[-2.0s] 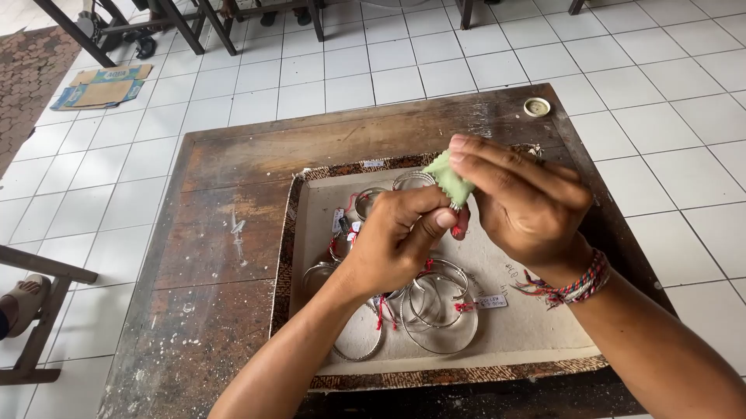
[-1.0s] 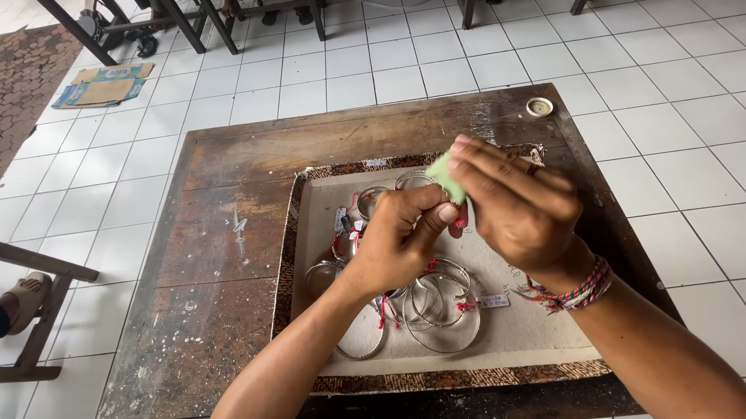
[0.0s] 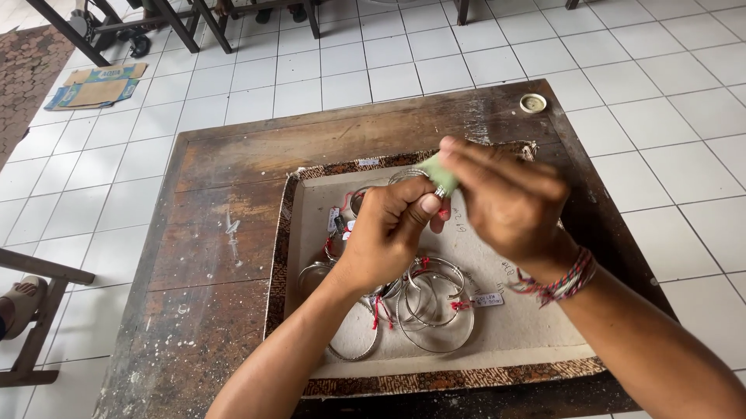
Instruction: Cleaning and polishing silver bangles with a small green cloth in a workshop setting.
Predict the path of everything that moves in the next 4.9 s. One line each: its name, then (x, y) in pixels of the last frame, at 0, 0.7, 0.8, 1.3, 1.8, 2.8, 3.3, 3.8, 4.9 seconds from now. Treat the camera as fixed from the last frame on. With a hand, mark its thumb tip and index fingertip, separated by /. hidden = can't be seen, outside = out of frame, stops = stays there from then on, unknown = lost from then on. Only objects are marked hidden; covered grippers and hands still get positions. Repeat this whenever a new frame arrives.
small green polishing cloth: (438, 171) (444, 157) (444, 156) (439, 168) (447, 158) (455, 162) (447, 156) (445, 151) (444, 163)
silver bangle with tag: (441, 193) (466, 186) (465, 185) (440, 188) (468, 185) (430, 163) (428, 156) (429, 155) (418, 156)
left hand: (439, 194)/(443, 220) (458, 220)/(456, 224) (455, 217)/(455, 225) (438, 190)/(445, 217) (458, 215)/(463, 222) (397, 164)/(418, 188) (399, 168)/(416, 188) (404, 170)/(424, 193) (370, 152)/(389, 168)
right hand: (452, 164)/(439, 165) (443, 154)/(442, 145) (435, 147)/(439, 149) (455, 159)/(439, 160) (449, 146)/(444, 141) (456, 163)/(449, 145) (434, 176)/(438, 145) (434, 162)/(434, 141) (430, 176)/(428, 172)

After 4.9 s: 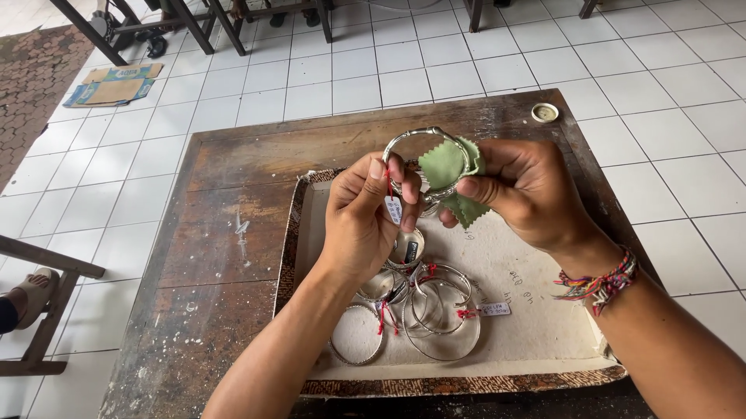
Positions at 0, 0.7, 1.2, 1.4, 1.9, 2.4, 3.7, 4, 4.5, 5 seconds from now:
small green polishing cloth: (453, 175) (456, 175) (457, 180) (454, 180) (453, 186) (457, 186) (470, 169) (472, 174) (462, 182) (460, 197)
silver bangle with tag: (427, 166) (428, 169) (429, 165) (434, 166) (436, 173) (440, 173) (464, 186) (472, 192) (458, 183) (449, 204)
left hand: (379, 161)/(397, 177) (384, 166)/(405, 187) (386, 165)/(408, 183) (395, 170)/(417, 190) (392, 170)/(416, 190) (402, 173)/(422, 194) (438, 201)/(446, 201) (439, 207)/(451, 205) (431, 204)/(445, 211) (443, 204)/(451, 226)
right hand: (438, 187)/(437, 183) (432, 202)/(444, 181) (464, 179)/(453, 180) (436, 185)/(442, 180) (415, 209)/(430, 188) (426, 197)/(434, 188) (442, 180)/(447, 170) (459, 170)/(466, 165) (454, 166)/(448, 165) (470, 179)/(448, 172)

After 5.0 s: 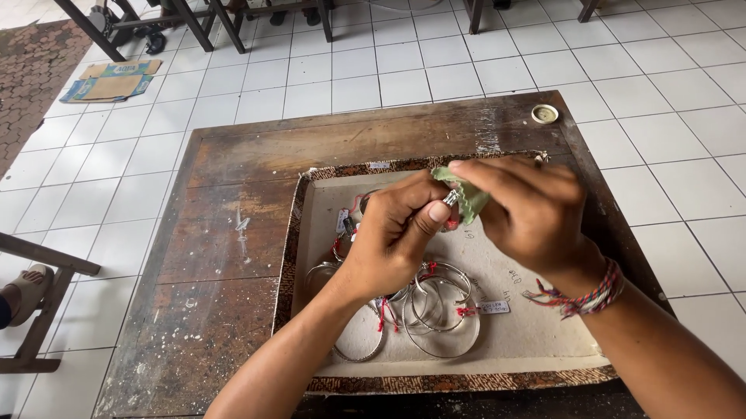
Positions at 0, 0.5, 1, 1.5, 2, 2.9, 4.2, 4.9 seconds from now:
small green polishing cloth: (464, 194) (466, 205) (469, 191) (454, 195) (450, 200) (481, 150) (441, 220) (439, 218)
silver bangle with tag: (453, 200) (440, 191) (439, 186) (437, 186) (431, 183) (415, 197) (422, 227) (428, 226)
left hand: (448, 201)/(454, 223) (428, 176)/(441, 210) (434, 174)/(448, 178) (428, 177)/(439, 173) (430, 181)/(430, 158) (404, 211)/(412, 226) (423, 238)/(427, 237) (426, 237)/(423, 236)
right hand: (474, 176)/(452, 169) (469, 196)/(450, 195) (464, 173)/(460, 176) (451, 178)/(446, 178) (444, 189)/(438, 180) (488, 135)/(475, 146) (432, 198)/(429, 213) (432, 195)/(426, 223)

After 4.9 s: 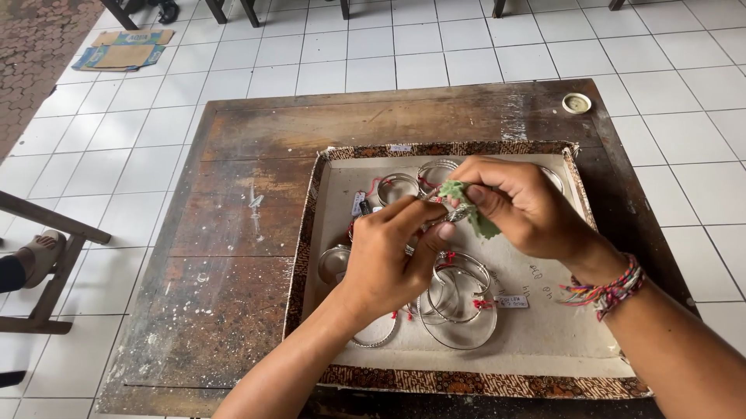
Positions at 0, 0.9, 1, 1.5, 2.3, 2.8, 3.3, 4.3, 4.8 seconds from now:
small green polishing cloth: (467, 206) (455, 204) (455, 207) (459, 195) (458, 200) (460, 202) (459, 209) stops
silver bangle with tag: (455, 214) (437, 214) (427, 210) (441, 211) (433, 211) (438, 210) (442, 216) (424, 205) (432, 207)
left hand: (452, 225)/(449, 224) (427, 221)/(427, 234) (397, 203)/(407, 229) (433, 222)/(433, 238) (417, 206)/(421, 234) (425, 213)/(427, 238) (430, 219)/(432, 235) (396, 196)/(412, 228) (413, 207)/(420, 232)
right hand: (463, 181)/(452, 211) (463, 190)/(460, 224) (454, 197)/(447, 229) (459, 181)/(457, 216) (451, 181)/(454, 220) (454, 181)/(458, 215) (454, 185)/(456, 217) (448, 189)/(451, 222) (457, 184)/(452, 213)

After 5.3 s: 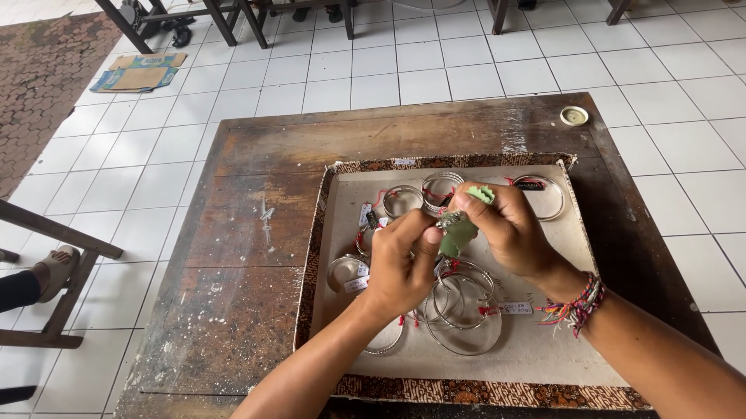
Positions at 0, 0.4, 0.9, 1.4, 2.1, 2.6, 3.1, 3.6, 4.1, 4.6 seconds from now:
small green polishing cloth: (463, 222) (458, 226) (466, 229) (467, 237) (467, 236) (452, 234) (454, 242) (455, 217) (457, 217) (457, 225)
silver bangle with tag: (448, 221) (437, 218) (446, 223) (450, 227) (454, 229) (434, 220) (427, 211) (428, 212) (437, 219) (435, 223)
left hand: (434, 227)/(434, 245) (419, 222)/(428, 238) (430, 232)/(434, 246) (429, 227)/(435, 244) (439, 238)/(439, 251) (411, 221)/(421, 242) (399, 207)/(414, 236) (403, 208)/(415, 237) (422, 227)/(426, 247) (418, 223)/(421, 248)
right hand: (460, 195)/(453, 219) (465, 207)/(455, 228) (465, 199)/(461, 225) (472, 208)/(472, 243) (461, 205)/(457, 228) (447, 210)/(440, 228) (441, 226)/(431, 198) (448, 223)/(453, 193) (455, 206)/(452, 208) (453, 209)/(443, 215)

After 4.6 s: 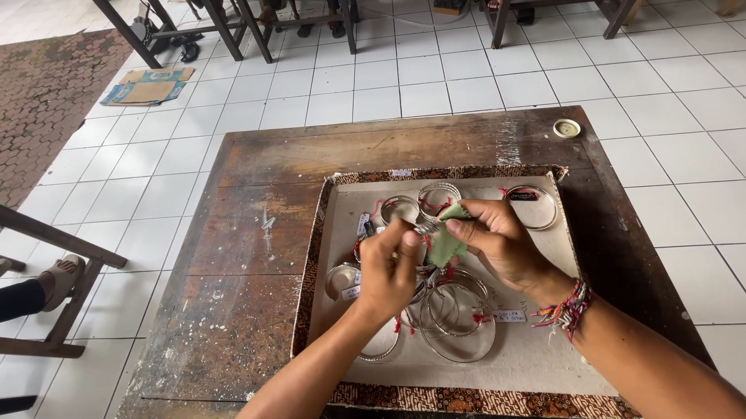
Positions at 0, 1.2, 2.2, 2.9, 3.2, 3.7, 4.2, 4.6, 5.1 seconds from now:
left hand: (410, 232)/(414, 257) (410, 233)/(417, 255) (429, 242)/(429, 257) (401, 220)/(413, 249) stops
right hand: (444, 219)/(435, 225) (436, 222)/(421, 228) (447, 218)/(436, 235) (443, 220)/(429, 229) (440, 219)/(428, 242) (437, 221)/(429, 246) (438, 225)/(431, 249) (436, 220)/(435, 250) (440, 229)/(431, 241)

